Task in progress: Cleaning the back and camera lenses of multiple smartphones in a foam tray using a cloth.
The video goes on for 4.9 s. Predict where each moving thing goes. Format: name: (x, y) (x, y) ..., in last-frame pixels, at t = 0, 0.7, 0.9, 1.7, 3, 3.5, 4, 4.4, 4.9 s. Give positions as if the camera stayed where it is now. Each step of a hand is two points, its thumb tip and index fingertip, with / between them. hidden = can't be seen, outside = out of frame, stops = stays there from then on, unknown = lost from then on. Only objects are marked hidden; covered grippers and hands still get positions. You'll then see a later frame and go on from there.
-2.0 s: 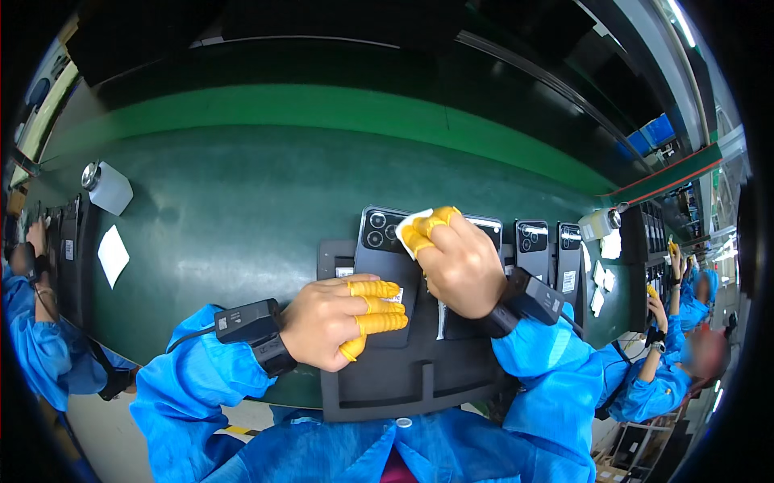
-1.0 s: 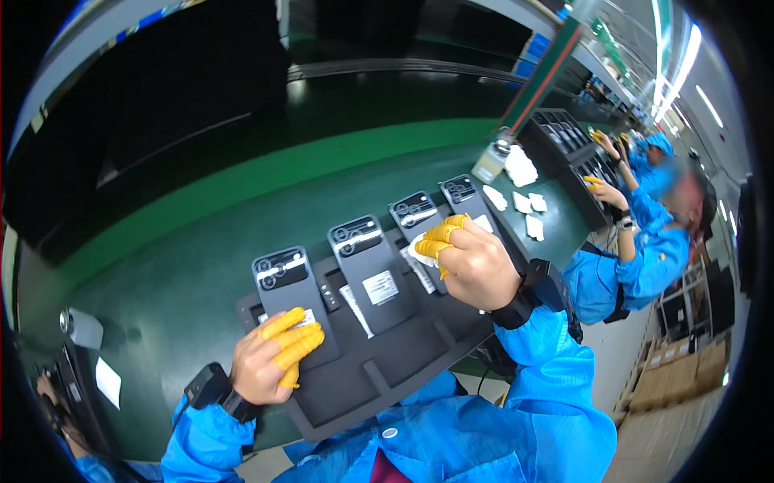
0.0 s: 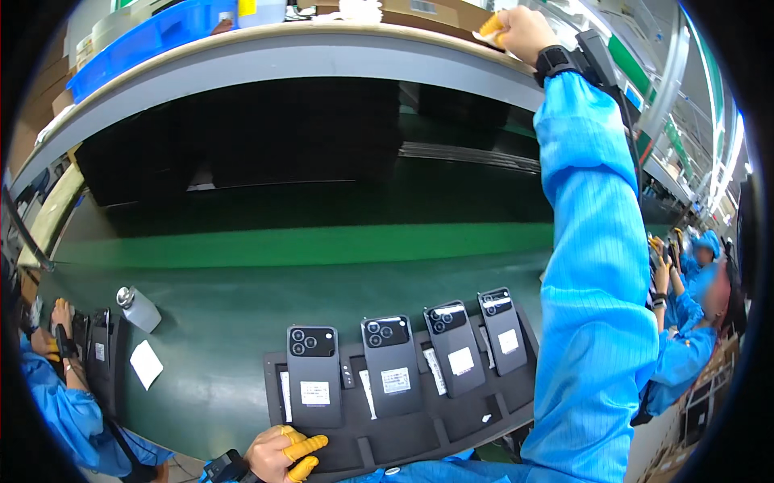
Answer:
gray smartphone: (314, 377) (314, 377) (314, 377) (303, 395) (239, 359) (228, 358) (244, 352) (241, 362) (243, 365)
gray smartphone: (503, 331) (503, 331) (499, 333) (531, 364) (542, 323) (538, 305) (529, 307) (530, 299) (541, 301)
left hand: (314, 456)/(321, 441) (305, 439)/(313, 414) (254, 374)/(255, 337) (338, 437)/(292, 359) (190, 359)/(194, 325) (187, 342)/(237, 347) (205, 344)/(253, 349) (209, 348)/(260, 354) (211, 345)/(258, 357)
right hand: (499, 32)/(493, 25) (486, 300)/(503, 267) (474, 301)/(495, 268) (508, 389)/(559, 332) (578, 306)/(555, 296) (564, 295)/(529, 296) (524, 304)/(566, 261) (555, 282)/(519, 286) (558, 290)/(516, 296)

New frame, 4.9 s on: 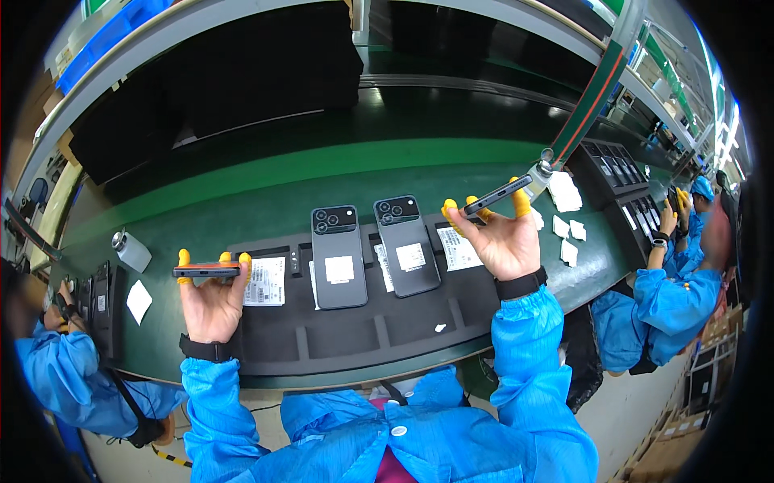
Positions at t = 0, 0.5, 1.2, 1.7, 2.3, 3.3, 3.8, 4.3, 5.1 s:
gray smartphone: (207, 272) (203, 262) (210, 284) (270, 307) (269, 315) stops
gray smartphone: (339, 257) (339, 257) (339, 257) (339, 257) (339, 257) (334, 284) (288, 225) (312, 232) (300, 246)
gray smartphone: (406, 246) (406, 246) (406, 246) (406, 246) (411, 248) (406, 260) (423, 223) (429, 203) (427, 229)
gray smartphone: (497, 196) (471, 240) (489, 270) (484, 275) hidden (476, 285) stops
left hand: (179, 253)/(218, 260) (187, 253)/(232, 249) (224, 241)/(200, 213) (298, 292)/(257, 274) (332, 211)/(296, 200) (347, 325)/(341, 230) (237, 208)/(276, 212) (259, 212)/(309, 225) (268, 202)/(281, 202)
right hand: (516, 183)/(471, 193) (461, 252)/(478, 187) (458, 246)/(479, 219) (459, 237)/(473, 217) (387, 212)/(408, 160) (407, 293)/(399, 209) (466, 180)/(442, 179) (468, 178)/(425, 194) (409, 236)/(456, 152)

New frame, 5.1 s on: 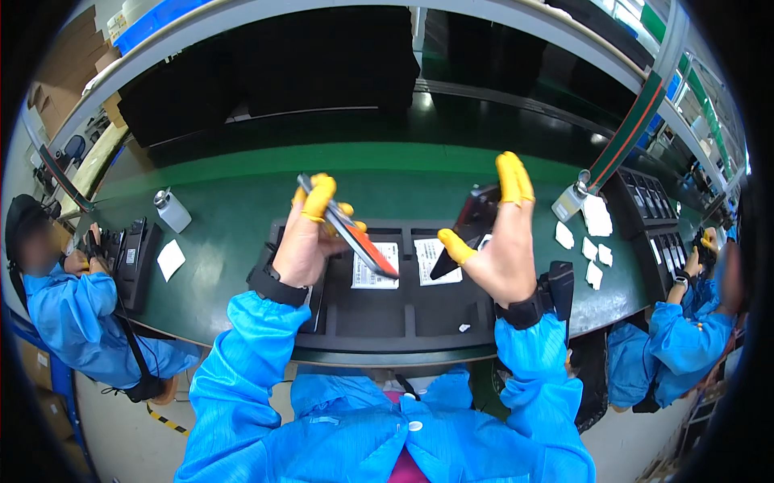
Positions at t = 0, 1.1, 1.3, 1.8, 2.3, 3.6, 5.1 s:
gray smartphone: (348, 228) (370, 288) (370, 288) (370, 288) (370, 288) (370, 288) hidden
gray smartphone: (469, 227) (447, 290) (447, 290) (447, 290) (447, 290) (447, 290) hidden
black foam tray: (409, 287) (409, 287) (409, 287) (381, 178) (559, 141) stops
left hand: (324, 182)/(334, 186) (292, 252)/(271, 234) (270, 300)/(253, 286) (262, 180)/(257, 168) (395, 85)/(388, 64) (308, 44)/(308, 14) (293, 260)/(274, 231)
right hand: (451, 234)/(503, 160) (525, 261)/(543, 242) (532, 297)/(544, 285) (488, 191)/(499, 182) (477, 216)/(479, 192) (548, 276)/(549, 258) (520, 300)/(536, 281)

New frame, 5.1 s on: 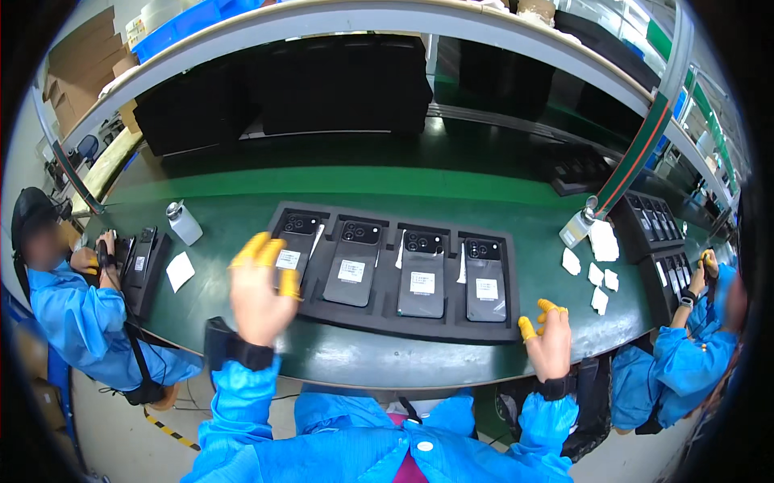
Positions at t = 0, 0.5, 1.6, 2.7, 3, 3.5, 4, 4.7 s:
black foam tray: (387, 270) (393, 283) (399, 284) stops
gray smartphone: (294, 248) (294, 248) (294, 248) (294, 248) (311, 271) (305, 260) (304, 220) (304, 220)
gray smartphone: (353, 263) (353, 263) (353, 263) (353, 263) (353, 263) (353, 263) (353, 263) (366, 288)
gray smartphone: (422, 274) (422, 274) (422, 274) (422, 274) (422, 274) (422, 274) (422, 274) (439, 286)
gray smartphone: (485, 280) (485, 280) (485, 280) (485, 280) (491, 283) (494, 250) (493, 225) (493, 225)
left hand: (300, 279)/(283, 249) (263, 284)/(248, 274) (251, 243)/(242, 234) (298, 241)/(290, 220) (328, 261)/(317, 241) (309, 235)/(302, 218) (349, 213)/(335, 198) (389, 255)/(378, 244)
right hand: (524, 323)/(540, 304) (517, 305)/(531, 296) (539, 253)/(550, 245) (514, 244)/(523, 235) (476, 260)/(488, 250) (473, 227)/(485, 204) (440, 219)/(452, 211) (409, 262)/(426, 227)

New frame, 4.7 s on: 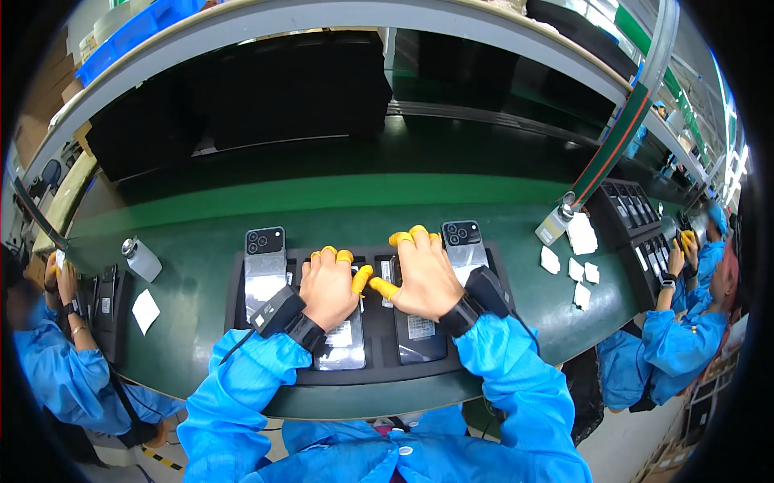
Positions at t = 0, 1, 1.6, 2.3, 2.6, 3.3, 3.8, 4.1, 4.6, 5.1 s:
gray smartphone: (265, 275) (265, 275) (284, 264) (277, 267) (277, 267) (277, 265) (269, 265) stops
gray smartphone: (340, 320) (337, 265) stops
gray smartphone: (418, 312) (400, 264) stops
left hand: (360, 273)/(347, 262) (332, 216)/(309, 195) (291, 221)/(273, 211) (290, 219)/(272, 218) (282, 223)/(269, 219) (289, 222)/(270, 217) (391, 275)/(405, 247) (461, 338)/(469, 313) (425, 312)/(445, 303) (433, 311)/(450, 303)
right hand: (382, 280)/(397, 242) (426, 232)/(446, 212) (446, 225)/(464, 212) (437, 231)/(453, 221) (432, 226)/(449, 217) (448, 221)/(470, 208) (458, 302)/(464, 285) (469, 277)/(469, 276) (456, 309)/(466, 293) (457, 309)/(467, 293)

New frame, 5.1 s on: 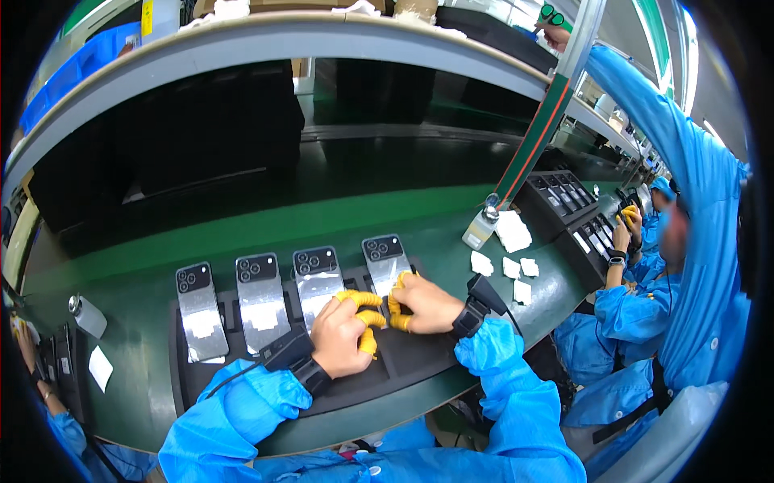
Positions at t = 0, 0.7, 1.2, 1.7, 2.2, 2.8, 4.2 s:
clear plastic film: (389, 279) (392, 275) (388, 269) (365, 224) (320, 287) (316, 193) (174, 308)
left hand: (366, 333)/(381, 323) (405, 358)/(409, 331) (412, 358)/(411, 316) (410, 366)/(410, 321) (325, 413)/(336, 390) (358, 388)/(347, 333) (294, 426)/(285, 396)
right hand: (392, 327)/(399, 309) (414, 267)/(409, 275) (404, 273)/(402, 277) (357, 273)/(355, 259) (324, 342)/(326, 327) (291, 262)/(288, 251) (204, 359)/(207, 331)

